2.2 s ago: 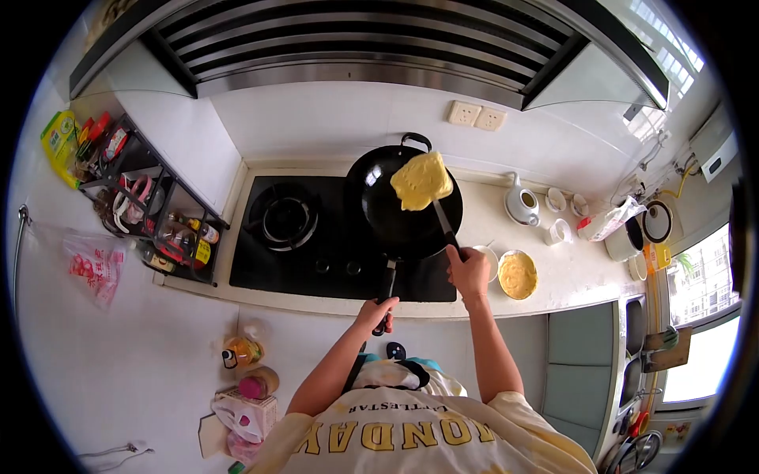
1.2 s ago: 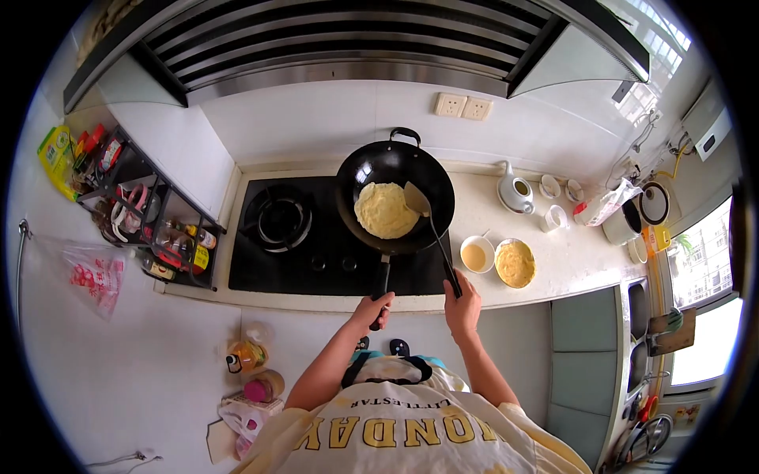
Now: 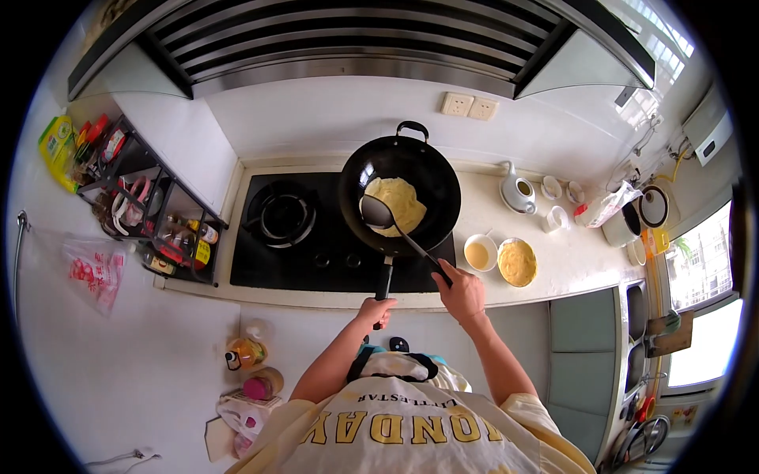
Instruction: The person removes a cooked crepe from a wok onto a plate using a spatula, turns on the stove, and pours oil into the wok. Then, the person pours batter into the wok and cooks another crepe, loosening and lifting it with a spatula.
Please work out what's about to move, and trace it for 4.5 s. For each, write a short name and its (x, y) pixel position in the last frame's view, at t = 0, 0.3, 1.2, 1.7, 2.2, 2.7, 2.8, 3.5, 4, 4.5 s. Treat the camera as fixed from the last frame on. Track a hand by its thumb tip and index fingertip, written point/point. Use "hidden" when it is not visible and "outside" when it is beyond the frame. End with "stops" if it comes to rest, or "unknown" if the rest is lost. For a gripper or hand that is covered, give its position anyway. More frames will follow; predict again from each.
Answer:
metal spatula with black handle: (407, 238) (405, 232) (461, 207) (467, 212) (448, 233) (424, 247) (414, 242) (423, 238) (414, 233) (413, 249)
right hand: (436, 275)/(441, 261) (423, 266)/(430, 254) (476, 249)/(454, 239) (469, 256)/(454, 253) (453, 279)/(456, 280) (442, 267)/(437, 281) (431, 259)/(427, 274) (431, 258)/(431, 271) (423, 253)/(422, 269) (425, 269)/(427, 287)

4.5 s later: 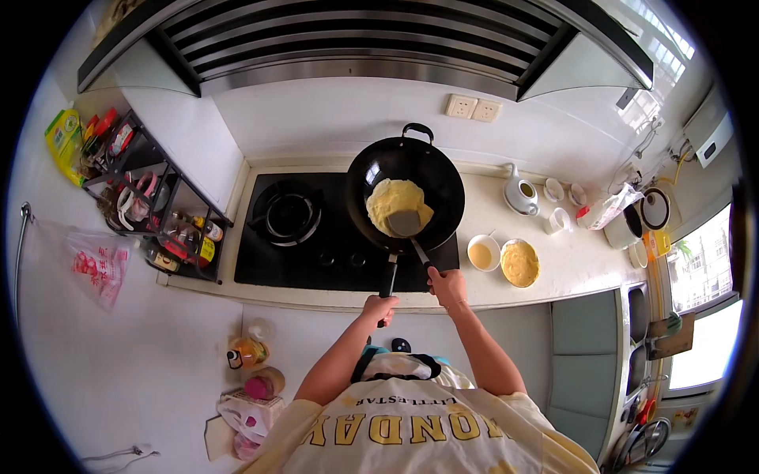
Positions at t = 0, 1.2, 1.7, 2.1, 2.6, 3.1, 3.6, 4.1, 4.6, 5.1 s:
metal spatula with black handle: (417, 248) (421, 244) (420, 222) (434, 220) (460, 240) (436, 251) (430, 261) stops
yellow crepe: (397, 207) (399, 204) (397, 191) (410, 181) (403, 209) stops
right hand: (429, 267)/(431, 285) (435, 259)/(442, 277) (432, 243)/(429, 258) (448, 262)/(456, 251) (465, 282)/(473, 274) (450, 298)/(454, 296) (445, 311)/(449, 312) (442, 310)/(446, 319) stops

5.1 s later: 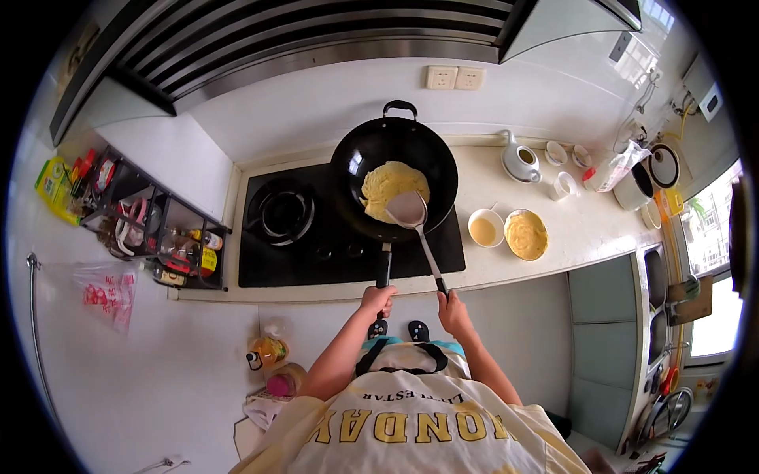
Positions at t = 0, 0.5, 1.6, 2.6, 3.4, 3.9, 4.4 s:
black wok: (394, 179) (393, 179) (398, 199) (397, 176) stops
metal spatula with black handle: (425, 246) (427, 245) (516, 230) (489, 232) (458, 242) (466, 245) (459, 240)
left hand: (395, 290)/(385, 298) (399, 287)/(389, 296) (370, 334)/(360, 337) (402, 284)/(395, 288) (388, 271)/(391, 294) stops
right hand: (440, 293)/(447, 300) (445, 289)/(452, 300) (518, 292)/(512, 310) (495, 281)/(494, 287) (470, 285)/(466, 302) (481, 283)/(480, 301) (477, 278)/(478, 293)

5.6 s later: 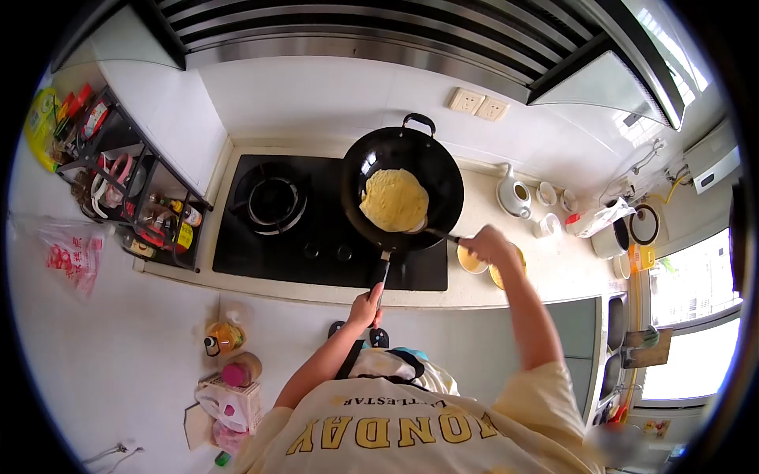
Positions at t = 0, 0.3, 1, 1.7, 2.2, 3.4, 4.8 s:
metal spatula with black handle: (439, 233) (417, 225) (446, 222) (450, 235) (412, 240) (407, 238) (428, 227)
yellow crepe: (395, 200) (393, 185) (386, 201) (388, 201) (388, 192) (384, 195) (404, 189)
right hand: (458, 239)/(470, 251) (431, 241)/(435, 256) (464, 271)/(471, 257) (479, 228)/(487, 236) (430, 261)/(437, 277) (430, 245)/(438, 245) (437, 249)/(438, 264)

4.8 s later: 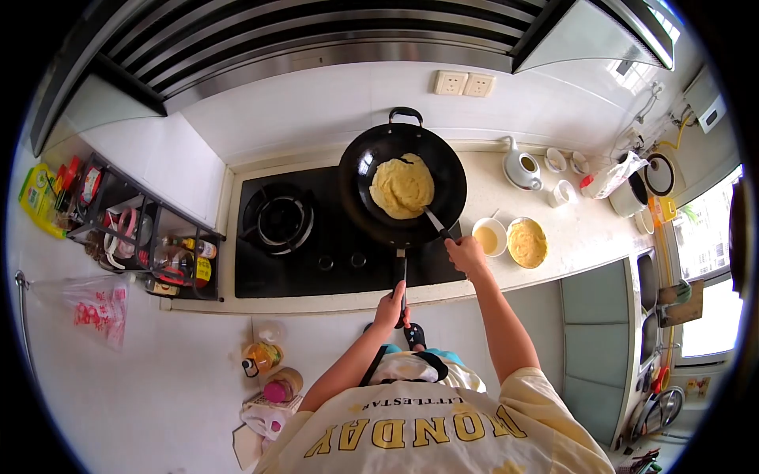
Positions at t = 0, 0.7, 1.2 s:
left hand: (401, 282)/(406, 304) (364, 265)/(356, 253) (379, 267)/(379, 282)

